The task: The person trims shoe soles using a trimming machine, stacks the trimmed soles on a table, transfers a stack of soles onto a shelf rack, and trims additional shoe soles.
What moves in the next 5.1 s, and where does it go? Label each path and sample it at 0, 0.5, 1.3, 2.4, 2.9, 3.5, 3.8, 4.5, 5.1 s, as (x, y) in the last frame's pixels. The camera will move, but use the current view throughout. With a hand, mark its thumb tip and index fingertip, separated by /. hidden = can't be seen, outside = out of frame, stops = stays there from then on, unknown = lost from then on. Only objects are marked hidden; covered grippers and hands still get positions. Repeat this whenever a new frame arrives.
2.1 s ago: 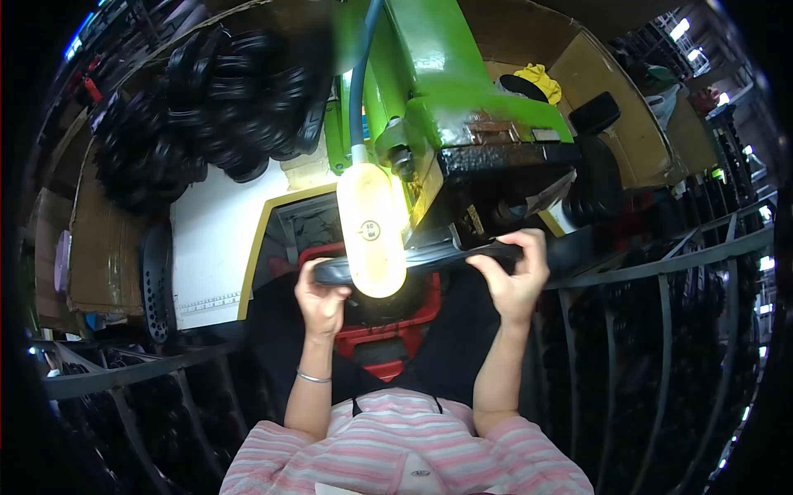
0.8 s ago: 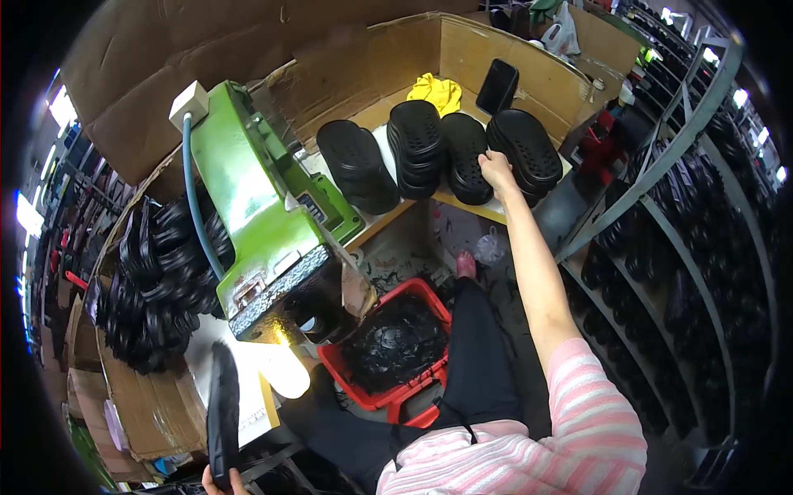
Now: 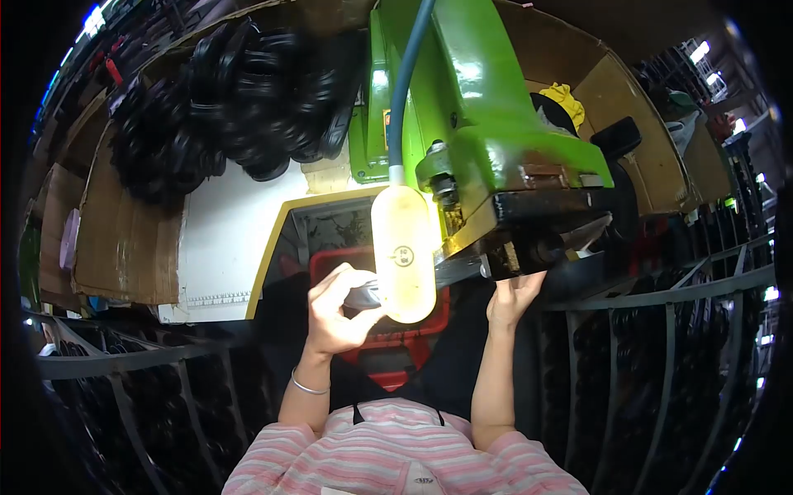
black shoe sole: (444, 272) (371, 285) (429, 276) (451, 282) (418, 275) (434, 271) (459, 271) (424, 271) (386, 280)
left hand: (386, 303)/(372, 282) (317, 313)/(301, 295) (422, 285)/(412, 272) (408, 275)/(403, 260) (380, 288)/(358, 274) (395, 283)/(373, 274) (423, 286)/(388, 266) (372, 282)/(356, 272) (337, 292)/(333, 279)
right hand: (497, 264)/(537, 239) (434, 274)/(477, 249) (435, 291)/(427, 277) (489, 285)/(514, 273) (488, 275)/(520, 250) (509, 271)/(533, 249) (518, 261)/(536, 243) (503, 270)/(521, 248) (440, 281)/(458, 259)

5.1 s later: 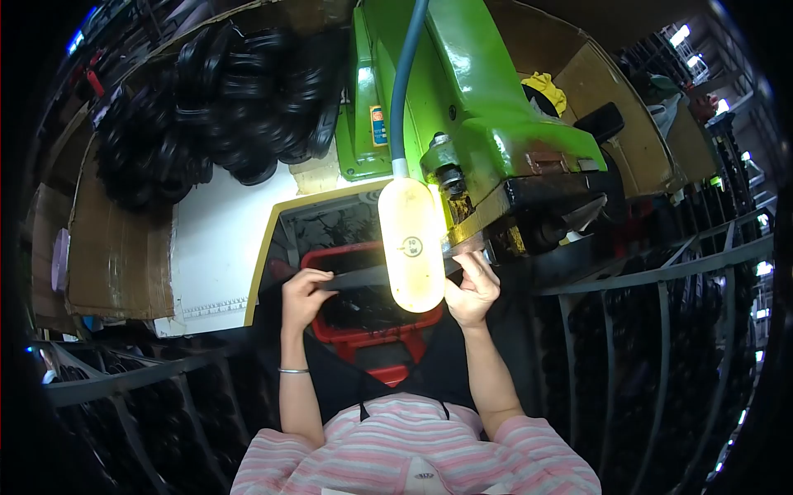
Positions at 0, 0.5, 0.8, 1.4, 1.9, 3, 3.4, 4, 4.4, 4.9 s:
black shoe sole: (384, 275) (431, 266) (461, 264) (384, 275) (489, 260) (466, 256) (407, 270) (557, 254) (556, 153) hidden
left hand: (334, 291)/(328, 279) (424, 281)/(404, 263) (433, 282)/(406, 254) (316, 300)/(300, 280) (439, 279)/(414, 248) (431, 281)/(406, 266) (358, 279)/(342, 275) (457, 364)/(450, 349) (407, 332)/(404, 329) (198, 117)/(189, 101)
right hand: (438, 272)/(454, 249) (432, 275)/(437, 257) (505, 269)/(524, 263) (443, 275)/(477, 254) (545, 253)/(574, 240) (522, 242)/(548, 216) (461, 260)/(503, 223) (569, 286)/(575, 259) (562, 168)/(565, 161) (582, 186)/(583, 181)

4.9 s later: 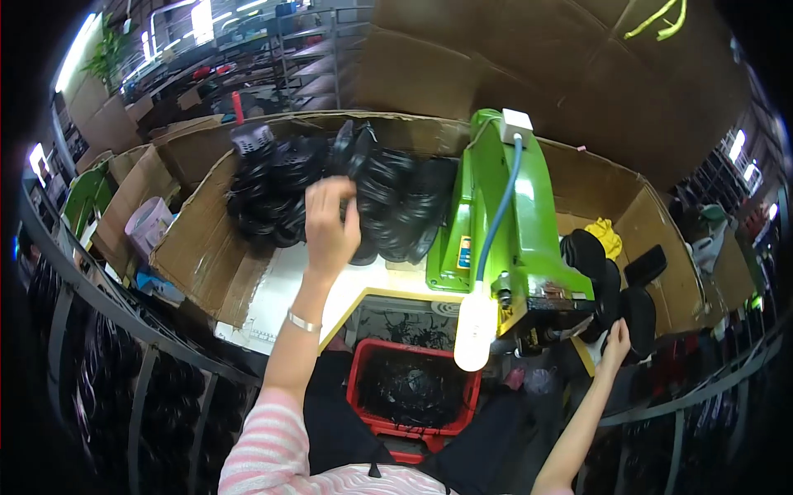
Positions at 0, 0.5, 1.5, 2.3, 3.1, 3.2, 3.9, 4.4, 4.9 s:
black shoe sole: (339, 155) (261, 182) (482, 361) (461, 359) (470, 369) (473, 368) (492, 365) (459, 363) (461, 362)
left hand: (351, 203)/(351, 191) (226, 200)/(216, 189) (441, 376)/(429, 357) (452, 372)/(452, 353) (472, 370)/(467, 364) (467, 372)/(463, 364) (454, 369)/(453, 354) (399, 361)/(389, 356) (432, 373)/(429, 350)
right hand: (616, 322)/(619, 319) (576, 367)/(584, 358) (513, 367)/(559, 346) (466, 368)/(504, 352) (445, 392)/(443, 380) (458, 394)/(457, 384) (535, 378)/(564, 364) (509, 374)/(534, 355) (468, 373)/(495, 357)

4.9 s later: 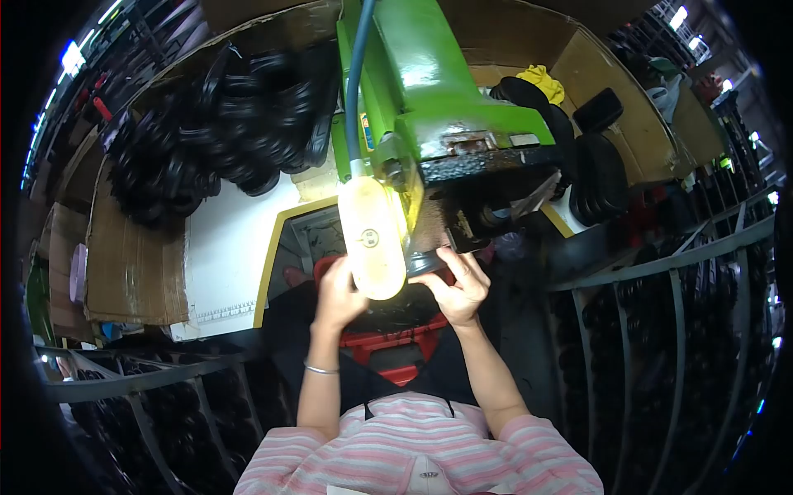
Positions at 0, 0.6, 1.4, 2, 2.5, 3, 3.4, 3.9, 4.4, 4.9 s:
black shoe sole: (403, 265) (444, 262) (452, 288) (569, 134) (565, 136) (566, 132) hidden hidden hidden hidden
black shoe sole: hidden hidden hidden hidden (194, 83) (174, 107) (310, 342) (444, 255) (367, 273) (405, 257)
left hand: (380, 283)/(367, 259) (425, 278)/(401, 257) (392, 350)/(384, 337) (390, 300)/(387, 296) (219, 144)/(213, 140) (203, 150)/(192, 133) (276, 380)/(259, 367) (404, 282)/(383, 263) (318, 296)/(305, 287) (409, 273)/(402, 258)
right hand: (415, 276)/(439, 248) (484, 267)/(504, 258) (451, 307)/(503, 258) (576, 156)/(576, 139) (582, 155)/(575, 142) (598, 183)/(606, 170) (435, 301)/(428, 266) (495, 253)/(530, 216) (414, 267)/(451, 231) (411, 263)/(443, 240)

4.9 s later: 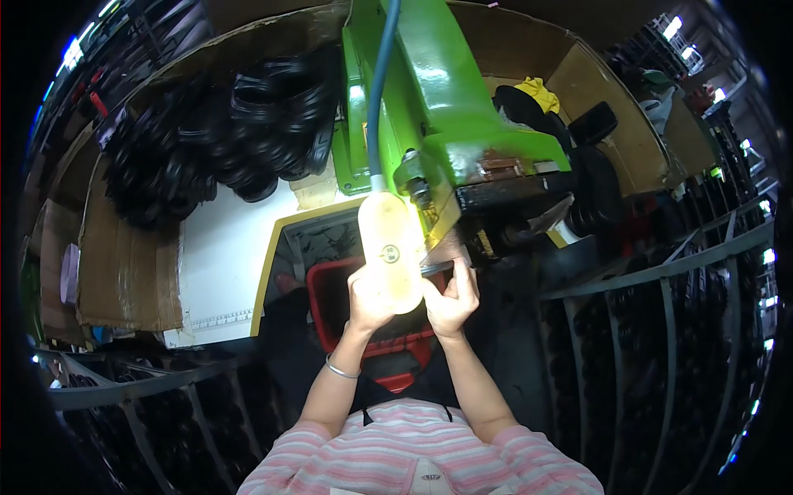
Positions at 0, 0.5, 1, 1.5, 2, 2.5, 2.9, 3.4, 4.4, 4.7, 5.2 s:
black shoe sole: (409, 269) (430, 283) (455, 266) (454, 266) (464, 261) (460, 263) (402, 283) (381, 283) (468, 264) (408, 275) (497, 316)
left hand: (410, 283)/(404, 268) (405, 283)/(395, 273) (428, 288)/(395, 241) (397, 281)/(380, 267) (442, 285)/(398, 253) (395, 276)/(391, 266) (337, 291)/(327, 283) (335, 304)/(328, 294) (417, 294)/(392, 258) (347, 303)/(331, 277) (459, 383)/(469, 376)
right hand: (413, 274)/(446, 252) (466, 284)/(465, 269) (510, 262)/(526, 239) (507, 260)/(536, 240) (505, 249)/(524, 228) (513, 254)/(546, 231) (472, 271)/(506, 244) (429, 276)/(445, 254) (521, 266)/(545, 258) (461, 274)/(486, 259) (496, 358)/(516, 314)

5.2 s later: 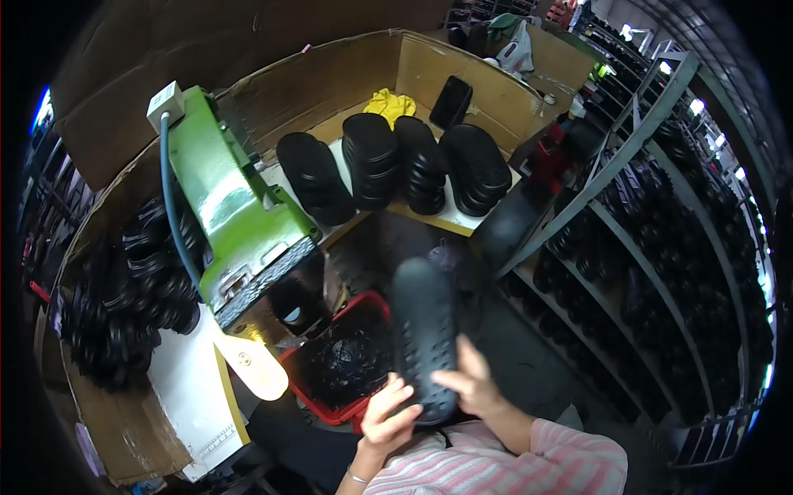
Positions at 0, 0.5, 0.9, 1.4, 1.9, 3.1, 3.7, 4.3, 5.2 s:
black shoe sole: (419, 148) (419, 148) (419, 148) (419, 148) (419, 148) (423, 146) (437, 188) (577, 39) hidden
black shoe sole: (424, 337) (482, 152) (479, 152) (476, 155) (476, 155) (477, 152) (486, 191) (650, 95) hidden
double stack of black shoe soles: (451, 170) (451, 170) (451, 170) (451, 170) (451, 170) (458, 156) (471, 179) (640, 56) hidden
left hand: (418, 412)/(417, 405) (393, 360)/(381, 351) (342, 335)/(331, 325) (367, 388)/(344, 375) (348, 396)/(330, 385) (416, 142)/(426, 156) (433, 211)/(419, 213) (509, 64)/(550, 76) unknown
right hand: (434, 378)/(438, 328) (500, 153)/(500, 154) (507, 146)/(505, 147) (533, 213)/(525, 207) (511, 304)/(506, 305) (504, 141)/(483, 153) (511, 166)/(493, 176) (704, 98)/(670, 83) unknown

